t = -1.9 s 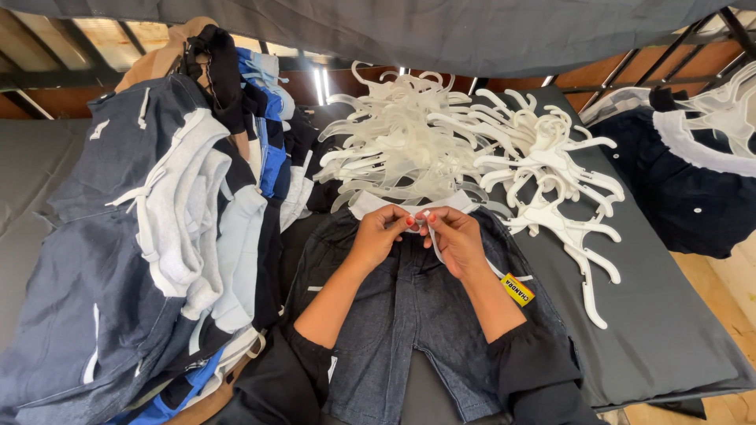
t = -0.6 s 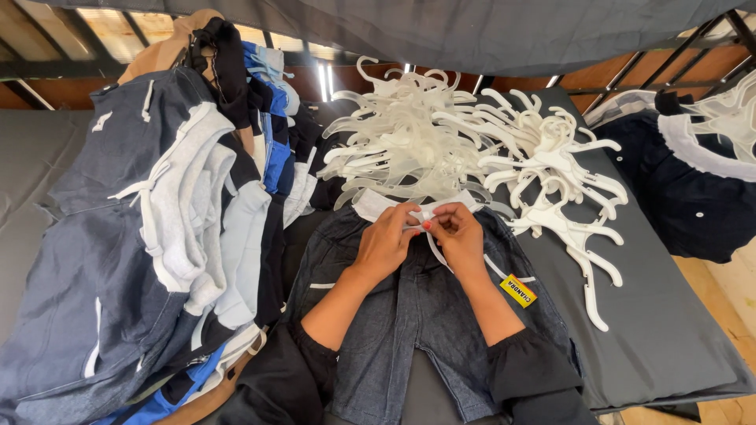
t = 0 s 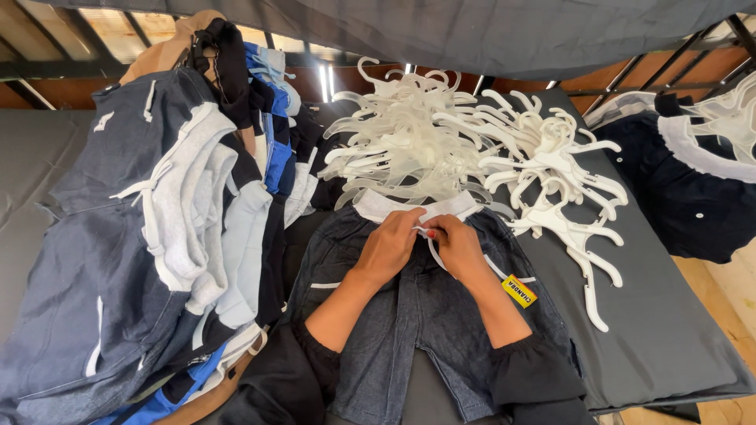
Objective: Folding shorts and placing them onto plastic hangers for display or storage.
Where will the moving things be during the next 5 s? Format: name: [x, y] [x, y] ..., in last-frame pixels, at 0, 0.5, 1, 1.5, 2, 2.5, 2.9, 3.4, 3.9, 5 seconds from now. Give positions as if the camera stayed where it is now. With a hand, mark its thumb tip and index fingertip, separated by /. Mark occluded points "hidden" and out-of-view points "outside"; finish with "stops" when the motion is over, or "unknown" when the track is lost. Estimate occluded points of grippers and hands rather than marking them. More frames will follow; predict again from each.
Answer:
left hand: [415, 230]/[424, 213] [408, 236]/[412, 217] [408, 241]/[415, 209] [391, 248]/[406, 216] [410, 247]/[405, 240] [397, 241]/[396, 239] [407, 284]/[400, 235] [366, 300]/[371, 265] [410, 372]/[416, 318] [367, 409]/[383, 362]
right hand: [428, 228]/[427, 225] [430, 232]/[423, 231] [425, 236]/[429, 228] [442, 233]/[441, 222] [446, 224]/[444, 208] [437, 238]/[435, 231] [425, 257]/[433, 224] [471, 282]/[470, 246] [424, 348]/[417, 303] [484, 367]/[480, 322]

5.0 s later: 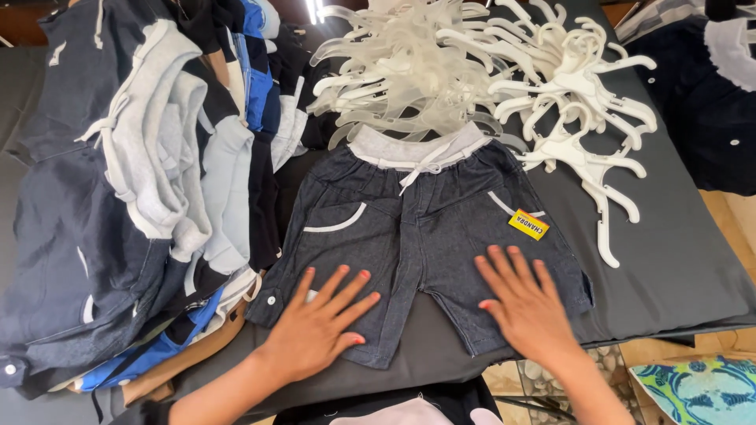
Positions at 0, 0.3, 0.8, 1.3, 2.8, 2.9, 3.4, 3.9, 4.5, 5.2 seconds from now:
dark denim shorts with white waistband: [419, 242] [419, 242] [419, 242] [426, 239] [372, 250] [372, 250] [372, 250] [372, 250] [384, 240] [409, 245]
left hand: [365, 340]/[380, 297] [359, 288]/[355, 248] [393, 218]/[390, 180] [437, 300]/[444, 244] [374, 205]/[381, 174] [373, 205]/[381, 174] [372, 205]/[379, 176] [385, 207]/[384, 180] [383, 228]/[383, 187] [372, 218]/[356, 171]
right hand: [482, 300]/[480, 257] [514, 268]/[520, 239] [442, 217]/[439, 182] [541, 227]/[549, 209] [374, 383]/[349, 369] [385, 368]/[358, 366] [374, 318]/[353, 277] [444, 236]/[454, 212] [429, 213]/[446, 179] [470, 205]/[494, 182]

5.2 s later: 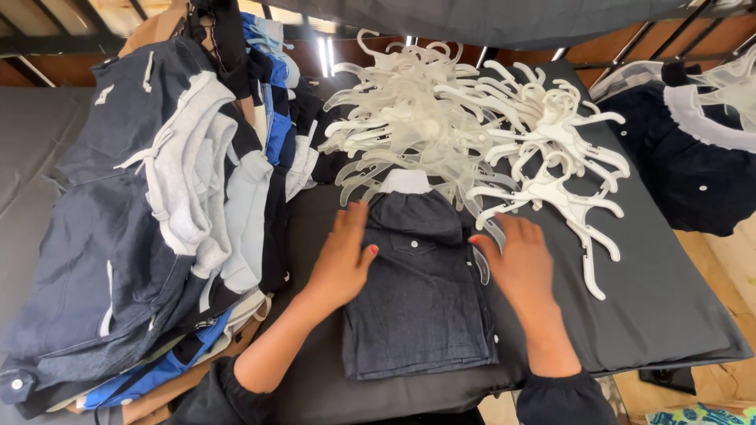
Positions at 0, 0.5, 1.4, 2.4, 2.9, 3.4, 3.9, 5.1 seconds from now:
dark denim shorts with white waistband: [416, 279] [416, 279] [416, 279] [416, 279] [416, 279] [410, 272] [401, 273] [395, 278]
left hand: [376, 250]/[363, 206] [388, 263]/[393, 231] [394, 252]/[394, 230] [380, 204]/[375, 189] [378, 203]/[375, 187] [378, 202]/[375, 181] [391, 186]/[378, 180] [332, 185]/[340, 175]
right hand: [468, 240]/[490, 219] [404, 381]/[374, 353] [421, 212]/[420, 205] [370, 244]/[376, 247] [389, 261]/[375, 257] [441, 208]/[448, 198] [393, 226]/[389, 211] [453, 206]/[459, 202]

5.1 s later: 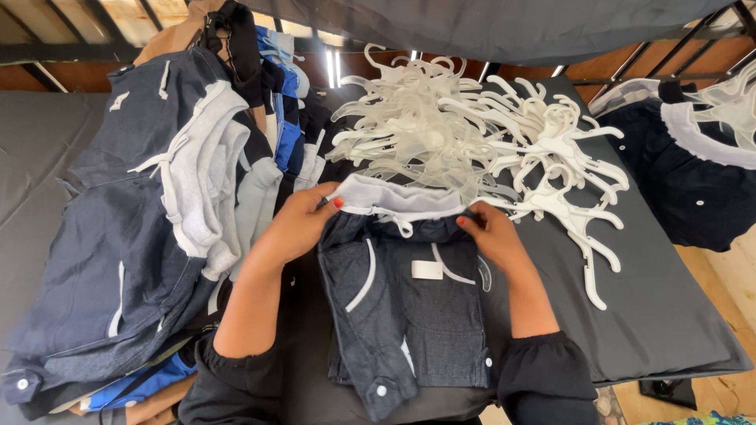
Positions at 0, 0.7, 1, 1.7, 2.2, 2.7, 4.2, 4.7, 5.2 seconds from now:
dark denim shorts with white waistband: [402, 289] [398, 300] [405, 309] [398, 312] [396, 313] [396, 313] [397, 308] [395, 295] [399, 277]
translucent plastic hanger: hidden hidden hidden [471, 183] [474, 180] [536, 107] [433, 176] [460, 165] [483, 154]
left hand: [345, 196]/[351, 186] [335, 196]/[342, 188] [345, 209]/[353, 201] [359, 244]/[369, 238] [360, 240]/[364, 239] [359, 240]/[360, 239] [348, 208]/[347, 203] [333, 197]/[335, 200] [325, 187]/[322, 201]
right hand: [459, 220]/[465, 215] [485, 217]/[487, 212] [485, 224]/[486, 220] [470, 180]/[479, 180] [481, 165]/[485, 165] [567, 120]/[562, 121] [455, 169]/[453, 164] [491, 152]/[489, 147] [535, 140]/[538, 135]

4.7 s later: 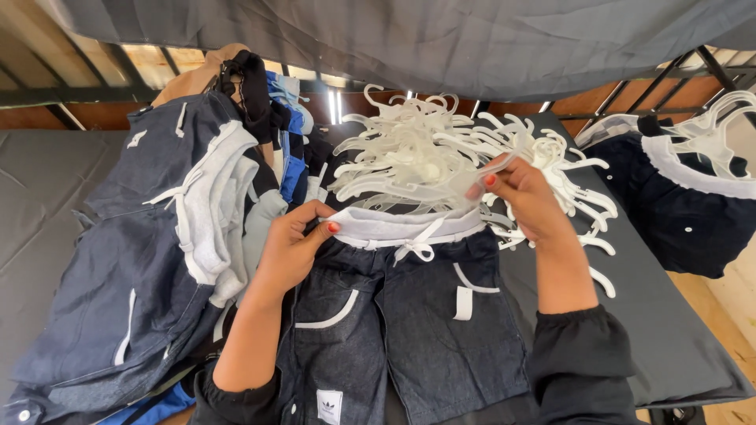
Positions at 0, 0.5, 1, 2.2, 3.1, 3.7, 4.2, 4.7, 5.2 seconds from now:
dark denim shorts with white waistband: [396, 309] [401, 290] [404, 289] [397, 296] [399, 296] [403, 294] [402, 295] [405, 291] [410, 291]
translucent plastic hanger: [455, 189] [475, 178] [476, 178] [435, 219] [429, 217] [434, 213] [431, 206] [421, 184] [419, 176]
left hand: [337, 219]/[339, 222] [329, 210]/[326, 222] [329, 208]/[329, 219] [350, 217]/[352, 218] [359, 227]/[363, 225] [347, 228]/[356, 225] [355, 235]/[354, 233] [341, 228]/[339, 228] [340, 220]/[336, 216]
right hand: [482, 176]/[480, 172] [521, 165]/[524, 160] [520, 167]/[522, 163] [462, 214]/[469, 209] [446, 210]/[449, 195] [448, 202]/[451, 190] [461, 198]/[454, 172] [492, 224]/[487, 211] [505, 210]/[499, 216]

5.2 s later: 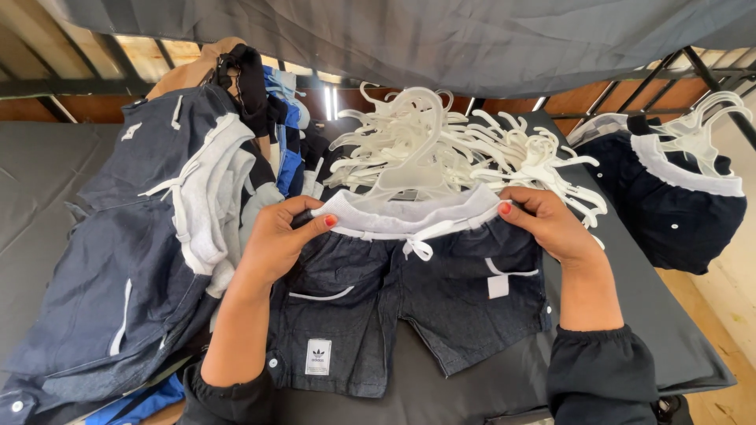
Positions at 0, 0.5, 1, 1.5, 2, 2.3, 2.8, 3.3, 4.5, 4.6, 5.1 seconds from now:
dark denim shorts with white waistband: [404, 287] [408, 284] [430, 239] [439, 213] [431, 238] [430, 238] [430, 242] [431, 245] [513, 222] [527, 218] [661, 243]
translucent plastic hanger: [413, 172] [415, 167] [485, 123] [503, 89] [443, 131] [445, 131] [449, 135] [454, 138] [598, 113] [621, 113] outside
left hand: [335, 215]/[330, 212] [336, 218]/[330, 199] [341, 237]/[336, 211] [317, 211]/[322, 200] [360, 236]/[362, 209] [441, 320]/[455, 284] [452, 317]/[454, 278] [414, 287]/[406, 263] [389, 232]/[382, 215] [411, 231]/[406, 210] [543, 234]/[539, 209]
right hand: [498, 207]/[492, 212] [501, 194]/[492, 201] [561, 171]/[552, 169] [579, 148]/[568, 151] [504, 162]/[505, 164] [507, 166]/[508, 163] [510, 168]/[509, 171] [516, 169]/[511, 175] [663, 191]/[646, 184] [680, 194]/[662, 187] outside

